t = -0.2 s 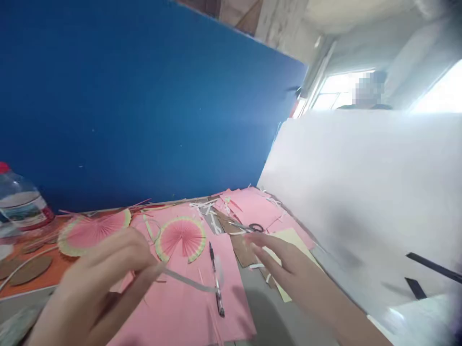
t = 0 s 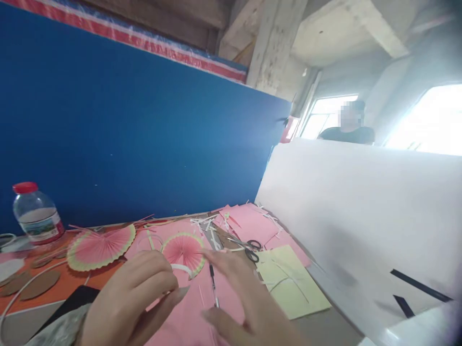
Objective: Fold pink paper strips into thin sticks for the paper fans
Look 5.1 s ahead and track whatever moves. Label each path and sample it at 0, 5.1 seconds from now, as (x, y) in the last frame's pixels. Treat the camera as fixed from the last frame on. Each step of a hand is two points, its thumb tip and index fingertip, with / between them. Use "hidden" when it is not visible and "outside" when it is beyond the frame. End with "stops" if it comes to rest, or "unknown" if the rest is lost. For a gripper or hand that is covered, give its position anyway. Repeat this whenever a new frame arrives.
white double-sided tape strip: (183, 271) (208, 209)
left hand: (174, 282)/(173, 299) (202, 199)/(210, 197)
right hand: (207, 308)/(204, 253) (212, 206)/(213, 221)

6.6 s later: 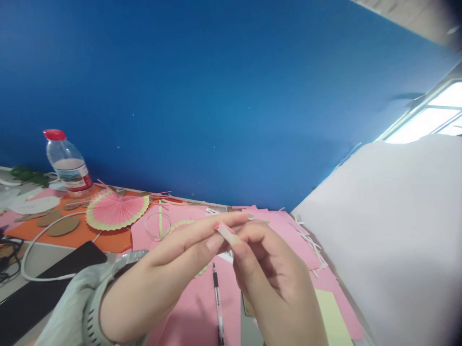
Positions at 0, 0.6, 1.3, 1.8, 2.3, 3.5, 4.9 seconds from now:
white double-sided tape strip: (230, 238) (231, 240) (226, 251) (220, 255) (214, 256) (221, 231) (219, 220)
narrow pink paper strip: (224, 230) (225, 229) (217, 226) hidden hidden (219, 226) (213, 214)
left hand: (219, 234)/(239, 217) (229, 232)/(245, 218) (233, 227)/(256, 217) (228, 221)/(258, 212) (216, 220)/(241, 219) (215, 216)/(242, 215) (201, 189)/(221, 203)
right hand: (233, 232)/(230, 257) (234, 230)/(229, 255) (232, 235)/(228, 257) (229, 234)/(220, 251) (222, 237)/(212, 245) (232, 232)/(224, 254) (230, 222)/(226, 240)

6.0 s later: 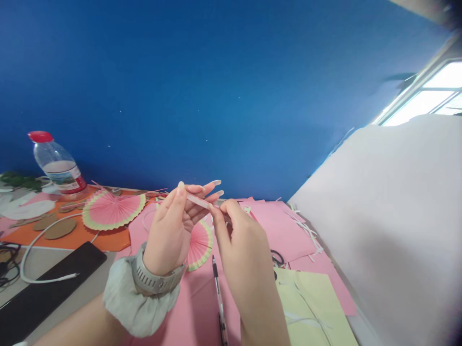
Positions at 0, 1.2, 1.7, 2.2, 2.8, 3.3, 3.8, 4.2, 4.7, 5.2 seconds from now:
white double-sided tape strip: (206, 205) (207, 210) (200, 210) (210, 212) (214, 208) (213, 209) (208, 210) (207, 206) (201, 217) (190, 217)
narrow pink paper strip: (201, 202) (203, 206) (199, 207) (205, 206) (209, 206) (208, 208) (204, 209) (202, 204) (199, 217) (188, 216)
left hand: (184, 183)/(202, 190) (190, 194)/(212, 192) (183, 193)/(206, 192) (178, 188)/(205, 189) (181, 189)/(209, 191) (177, 190)/(205, 190) (191, 197)/(217, 187) (186, 190)/(214, 185) (192, 209)/(228, 200) (170, 204)/(205, 188)
right hand: (217, 209)/(222, 229) (217, 214)/(207, 221) (213, 219)/(202, 220) (228, 218)/(231, 236) (231, 212)/(235, 232) (227, 210)/(230, 227) (224, 212)/(228, 232) (225, 211)/(219, 217) (229, 213)/(221, 213) (243, 209)/(238, 223)

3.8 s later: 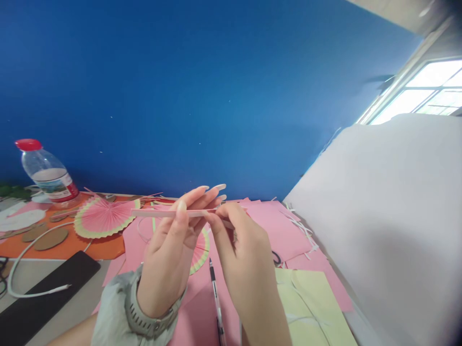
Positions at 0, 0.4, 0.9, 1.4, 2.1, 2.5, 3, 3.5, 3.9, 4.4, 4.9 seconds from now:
white double-sided tape strip: (196, 213) (196, 209) (189, 221) (178, 221) (196, 207) (199, 208) (196, 209) (203, 216) (211, 210) (208, 213) (202, 219)
narrow pink paper strip: (193, 212) (191, 208) (187, 221) (176, 220) (192, 206) (196, 207) (194, 208) (202, 216) (209, 210) (207, 213) (200, 219)
left hand: (179, 202)/(204, 190) (174, 195)/(202, 189) (178, 214)/(214, 203) (156, 210)/(190, 192) (158, 197)/(190, 182) (165, 200)/(197, 184) (160, 198)/(188, 183) (176, 208)/(197, 191) (182, 206)/(204, 194) (177, 207)/(198, 190) (193, 208)/(215, 199)
right hand: (213, 215)/(217, 235) (215, 213)/(209, 220) (217, 215)/(211, 216) (232, 211)/(227, 226) (258, 206)/(257, 230) (267, 201)/(269, 238) (259, 208)/(245, 215) (217, 202)/(220, 211) (254, 190)/(256, 211) (288, 196)/(241, 209) (212, 206)/(216, 227)

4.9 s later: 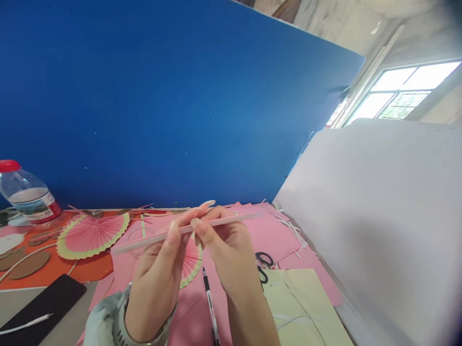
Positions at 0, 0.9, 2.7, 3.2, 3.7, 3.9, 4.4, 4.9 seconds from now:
white double-sided tape strip: (185, 230) (217, 237) (130, 221) (143, 225) (198, 244) (205, 243) (196, 233) (205, 241)
narrow pink paper strip: (183, 230) (214, 238) (125, 231) (138, 230) (194, 245) (201, 244) (192, 236) (201, 243)
black-handled scissors: (261, 263) (261, 263) (252, 254) (244, 255) (232, 255) (229, 253) (241, 243) (230, 249)
left hand: (177, 220)/(198, 210) (203, 264)/(220, 240) (115, 249)/(143, 227) (117, 241)/(159, 244) (188, 253)/(195, 277) (187, 256)/(197, 272) (188, 240)/(193, 259) (195, 249)/(193, 276)
right hand: (193, 217)/(199, 237) (208, 235)/(209, 249) (259, 256)/(262, 251) unknown

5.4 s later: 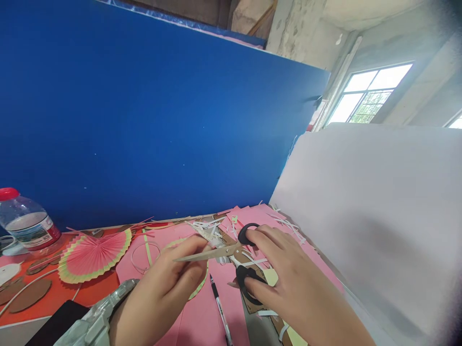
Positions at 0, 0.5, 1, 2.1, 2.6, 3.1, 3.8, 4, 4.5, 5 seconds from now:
black-handled scissors: (232, 250) (227, 253) (229, 247) (227, 263) (223, 258) (221, 258) (222, 256) stops
left hand: (204, 255)/(212, 267) (206, 252)/(206, 275) (206, 248)/(204, 268) (208, 249)/(201, 273) (208, 244)/(203, 267) (206, 244)/(205, 264) (204, 241)/(204, 260) (204, 239)/(203, 260) (202, 239)/(202, 257) (200, 239)/(202, 257)
right hand: (253, 270)/(243, 250) (253, 276)/(237, 254) (250, 265)/(238, 249) (234, 310)/(239, 282) (231, 303)/(233, 280) (237, 299)/(238, 279) (222, 295)/(237, 276) (221, 296)/(237, 276) (218, 287)/(237, 275) (219, 285)/(238, 275)

